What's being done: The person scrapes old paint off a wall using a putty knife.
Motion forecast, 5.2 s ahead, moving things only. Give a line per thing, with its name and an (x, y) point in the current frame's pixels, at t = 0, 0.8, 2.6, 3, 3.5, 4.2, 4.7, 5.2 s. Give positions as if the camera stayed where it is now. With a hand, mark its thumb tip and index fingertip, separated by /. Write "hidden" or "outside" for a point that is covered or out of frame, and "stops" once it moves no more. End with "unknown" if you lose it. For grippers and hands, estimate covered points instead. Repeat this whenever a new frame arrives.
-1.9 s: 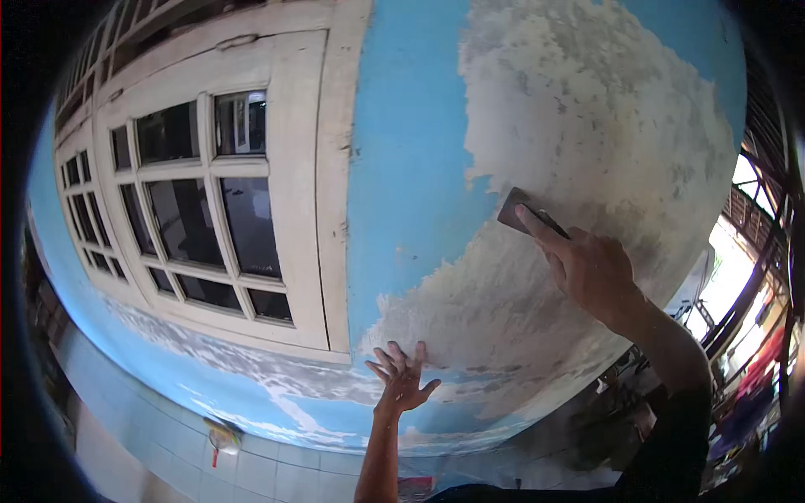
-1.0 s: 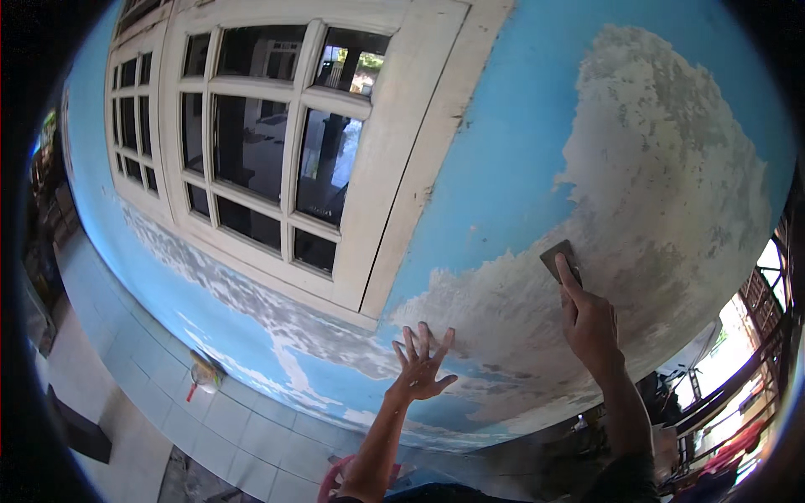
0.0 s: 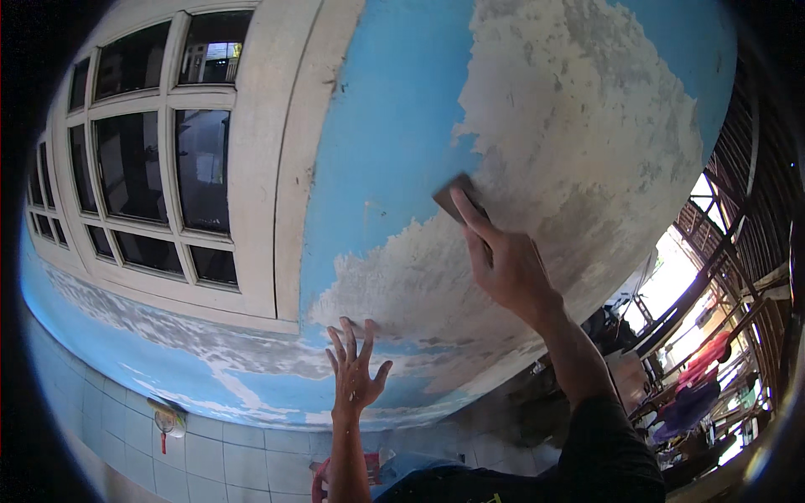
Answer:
metal putty knife with dark handle: (467, 211) (356, 321) (356, 273) (358, 271) (363, 286) (352, 282) (353, 266) (357, 270)
left hand: (391, 365)/(370, 323) (349, 310)/(371, 324) (355, 262)/(373, 296) (363, 254)/(375, 293) (357, 261)/(372, 295) (353, 263)/(369, 296) (355, 252)/(372, 289) (359, 249)/(373, 288)
right hand: (469, 239)/(461, 194) (480, 308)/(507, 276) (536, 286)/(551, 270) stops

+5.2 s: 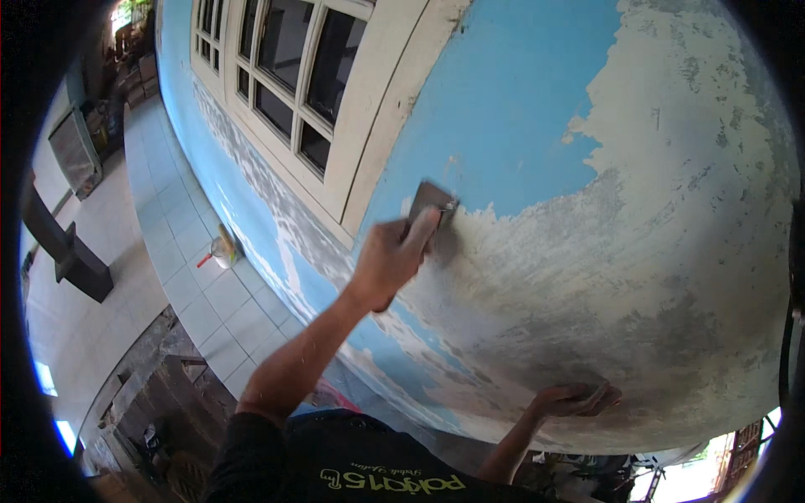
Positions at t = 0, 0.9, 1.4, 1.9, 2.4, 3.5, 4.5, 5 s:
metal putty knife with dark handle: (420, 229) (430, 219) (419, 233) (421, 240) (422, 231) (409, 221) (405, 250) (408, 239)
left hand: (434, 211)/(424, 258) (443, 216)/(428, 261) (435, 211)/(424, 257) (435, 210)/(427, 255) (433, 210)/(426, 257) (421, 212)/(416, 258) (418, 230)/(410, 274) (421, 214)/(414, 264)

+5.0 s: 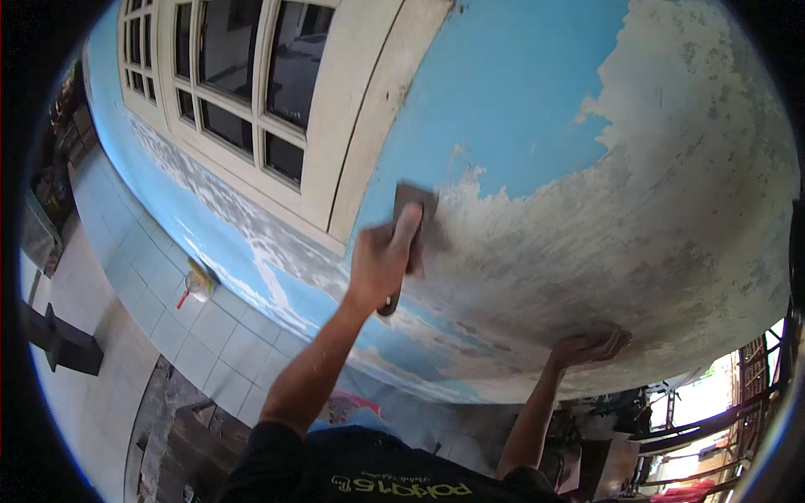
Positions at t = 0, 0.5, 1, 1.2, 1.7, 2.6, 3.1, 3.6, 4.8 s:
metal putty knife with dark handle: (407, 234) (398, 250) (401, 252) (402, 229) (391, 238) (381, 217) (401, 254) (392, 227) (397, 235)
left hand: (416, 207)/(418, 257) (406, 219)/(409, 264) (408, 225)/(411, 268) (409, 212)/(412, 257) (398, 208)/(405, 254) (392, 194)/(399, 241) (403, 217)/(410, 260) (397, 200)/(403, 243) (404, 203)/(408, 248)

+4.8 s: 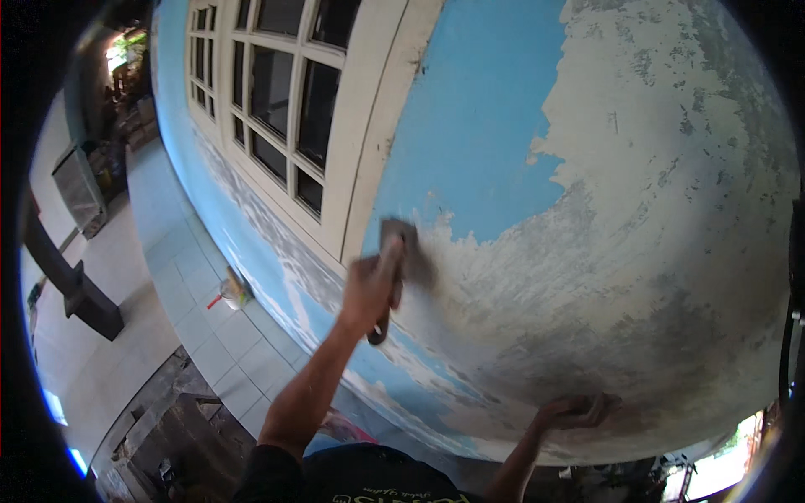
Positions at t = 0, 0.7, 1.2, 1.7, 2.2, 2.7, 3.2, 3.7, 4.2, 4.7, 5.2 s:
metal putty knife with dark handle: (392, 267) (409, 251) (400, 272) (406, 252) (396, 255) (398, 268) (394, 264) (395, 279) (383, 272) (392, 276) (388, 245)
right hand: (585, 399)/(606, 391) (595, 386)/(622, 384) (597, 378)/(625, 381) (593, 385)/(623, 381) (592, 379)/(621, 378) (593, 380)/(620, 378) (590, 380)/(615, 379) stops

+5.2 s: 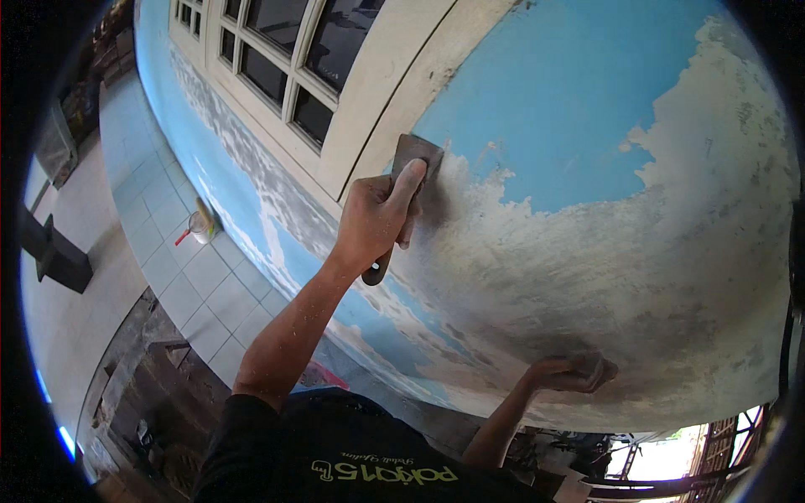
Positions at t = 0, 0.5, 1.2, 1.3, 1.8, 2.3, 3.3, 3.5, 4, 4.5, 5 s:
metal putty knife with dark handle: (405, 194) (390, 224) (378, 226) (382, 224) (382, 240) (394, 217) (381, 230) (384, 227) (374, 240) (380, 228) (364, 242)
left hand: (422, 174)/(411, 227) (412, 188)/(398, 233) (398, 207)/(383, 246) (401, 209)/(384, 249) (401, 221)/(386, 260) (411, 201)/(395, 243) (402, 210)/(386, 250) (399, 214)/(385, 254) (394, 222)/(381, 260) (393, 214)/(380, 254) (382, 222)/(372, 260)
right hand: (578, 362)/(603, 362) (583, 359)/(605, 357) (584, 358)/(607, 359) (583, 359)/(609, 361) (587, 365)/(610, 366) (583, 367)/(610, 369) (585, 363)/(611, 368) (583, 365)/(616, 374) stops

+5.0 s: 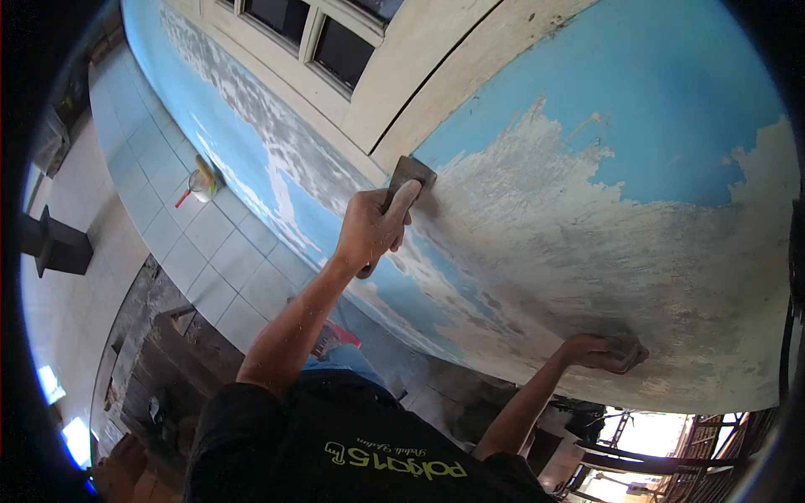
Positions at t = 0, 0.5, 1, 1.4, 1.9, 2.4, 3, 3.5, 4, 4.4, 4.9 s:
metal putty knife with dark handle: (399, 202) (423, 182) (400, 193) (400, 201) (406, 182) (382, 215) (388, 194) (414, 154) (390, 185) (401, 177) (407, 189)
left hand: (424, 180)/(407, 223) (438, 156)/(424, 206) (424, 170)/(403, 215) (421, 180)/(403, 223) (425, 170)/(403, 212) (398, 192)/(385, 231) (404, 175)/(389, 214) (428, 136)/(408, 186) (413, 158)/(392, 206) (424, 156)/(401, 199) (426, 169)/(404, 213)
right hand: (618, 343)/(641, 354) (618, 344)/(637, 351) (611, 343)/(638, 354) (617, 345)/(639, 351) (615, 347)/(641, 358) (614, 340)/(636, 349) (626, 346)/(631, 343) (615, 347)/(635, 345) (615, 342)/(633, 345) (618, 341)/(637, 338) (623, 344)/(631, 338)

